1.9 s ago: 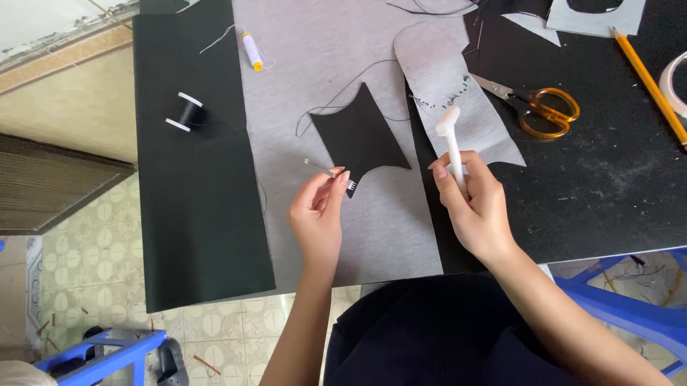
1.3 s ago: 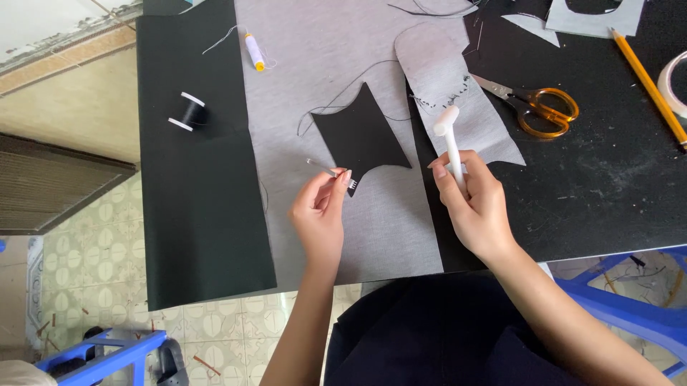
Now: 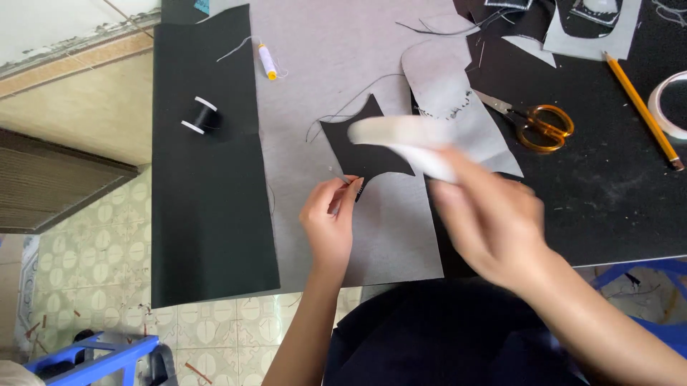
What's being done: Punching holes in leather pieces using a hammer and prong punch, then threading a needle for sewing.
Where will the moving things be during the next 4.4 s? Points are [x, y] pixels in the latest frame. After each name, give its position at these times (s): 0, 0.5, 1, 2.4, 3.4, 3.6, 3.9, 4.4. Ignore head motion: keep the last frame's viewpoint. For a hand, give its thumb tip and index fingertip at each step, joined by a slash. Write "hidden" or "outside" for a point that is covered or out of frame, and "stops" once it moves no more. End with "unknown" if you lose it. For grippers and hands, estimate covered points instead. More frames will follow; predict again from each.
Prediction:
small white mallet: [421, 153] [378, 156] [403, 159] [371, 169] [377, 180] [383, 182] [397, 174] [393, 174]
right hand: [446, 193]/[441, 153] [416, 185]/[395, 157] [435, 185]/[418, 167] [414, 207]/[392, 166] [414, 218]/[401, 185] [424, 221]/[409, 188] [436, 211]/[422, 180] [432, 214]/[416, 180]

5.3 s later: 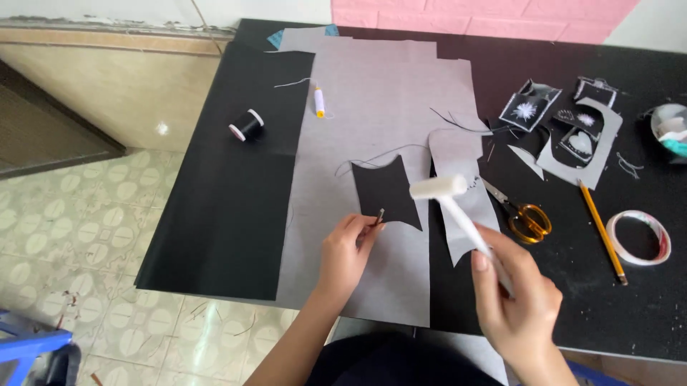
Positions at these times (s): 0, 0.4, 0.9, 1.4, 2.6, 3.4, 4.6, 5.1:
small white mallet: [459, 217] [416, 221] [451, 217] [418, 222] [459, 212] [429, 217] [436, 209] [415, 222]
right hand: [481, 259]/[482, 232] [435, 258]/[431, 234] [472, 254]/[470, 231] [439, 254]/[435, 236] [475, 250]/[479, 229] [453, 252]/[447, 231] [464, 245]/[462, 223] [440, 248]/[433, 228]

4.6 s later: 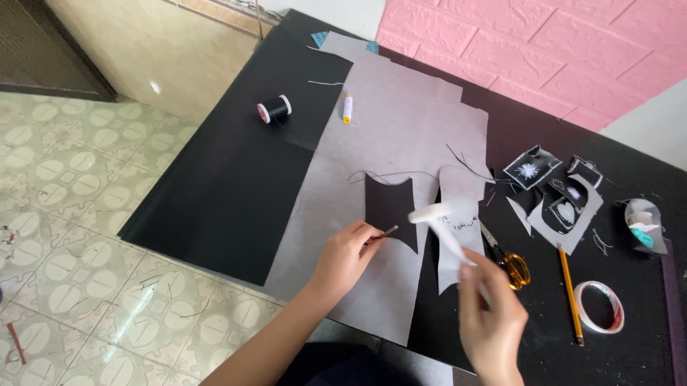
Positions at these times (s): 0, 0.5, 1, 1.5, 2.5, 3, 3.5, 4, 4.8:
small white mallet: [447, 236] [422, 243] [440, 237] [465, 241] [423, 242] [427, 263] [432, 285] [436, 304] [403, 229]
metal prong punch: [385, 233] [383, 235] [387, 232] [387, 232] [381, 237] [383, 237] [378, 229] [376, 226] [363, 219]
left hand: [383, 241]/[380, 240] [385, 241]/[381, 240] [384, 241]/[379, 240] [385, 242]/[380, 241] [385, 242]/[381, 241] [387, 247]/[381, 243] [383, 241]/[376, 237] [384, 238]/[377, 237] [377, 229]/[368, 230]
right hand: [465, 275]/[467, 254] [439, 272]/[438, 253] [457, 273]/[455, 255] [478, 270]/[475, 251] [451, 273]/[444, 251] unknown

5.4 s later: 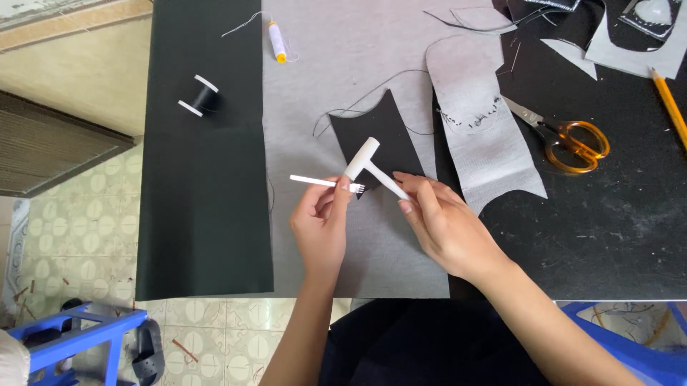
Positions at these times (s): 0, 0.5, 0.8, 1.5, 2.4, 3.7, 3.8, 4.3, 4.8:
small white mallet: [380, 176] [383, 175] [382, 175] [382, 175] [382, 175] [393, 172] [397, 171] [410, 170] [392, 197]
metal prong punch: [327, 183] [335, 182] [337, 182] [336, 183] [339, 185] [343, 185] [348, 185] [357, 188] [357, 190]
left hand: [348, 183]/[344, 180] [353, 185]/[349, 182] [355, 185]/[351, 184] [354, 187]/[353, 192] [357, 187]/[352, 198] [360, 190]/[357, 201] [363, 191]/[360, 203] [366, 195]/[363, 204] [369, 198]/[363, 206]
right hand: [396, 205]/[399, 194] [400, 204]/[399, 191] [402, 203]/[400, 193] [402, 204]/[399, 191] [403, 202]/[400, 189] [419, 203]/[415, 186] [425, 200]/[424, 182] [450, 213]/[445, 191] [436, 244]/[429, 204]

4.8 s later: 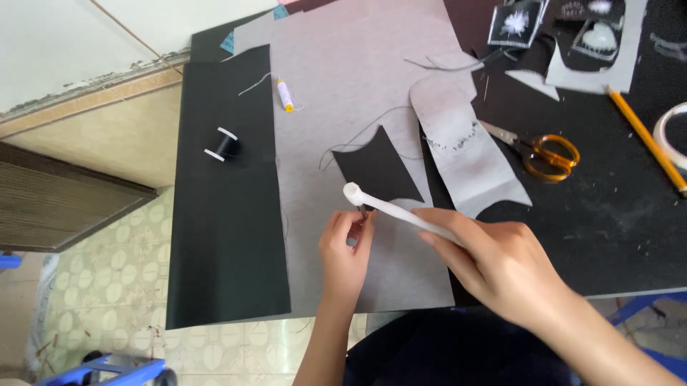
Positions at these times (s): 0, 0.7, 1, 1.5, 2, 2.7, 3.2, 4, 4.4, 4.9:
small white mallet: [389, 208] [429, 189] [434, 189] [430, 190] [400, 204] [420, 194] [407, 204] [421, 200] [414, 205] [406, 212]
right hand: [430, 245]/[420, 211] [466, 227]/[463, 198] [468, 228]/[464, 198] [468, 231]/[462, 200] [441, 240]/[422, 206] [456, 236]/[448, 211] [449, 247]/[431, 210] [460, 234]/[444, 205] [457, 234]/[437, 208] [453, 235]/[429, 209]

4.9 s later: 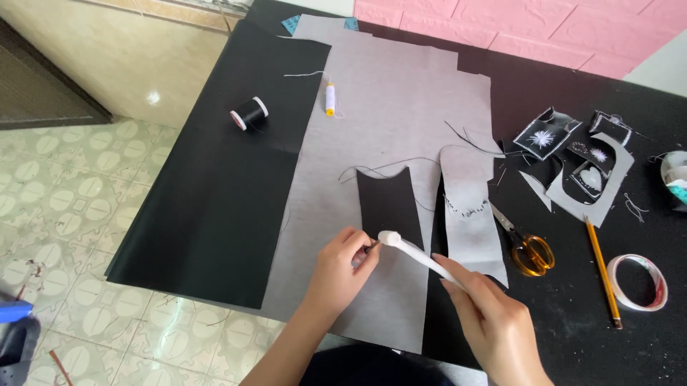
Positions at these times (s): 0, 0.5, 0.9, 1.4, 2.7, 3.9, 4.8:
small white mallet: [416, 254] [416, 252] [453, 249] [439, 244] [431, 242] [424, 244] [420, 240]
right hand: [450, 290]/[441, 260] [446, 287]/[437, 259] [474, 284]/[476, 262] [465, 280]/[462, 255] [463, 280]/[460, 257] [479, 262]/[469, 259] [445, 278]/[427, 279]

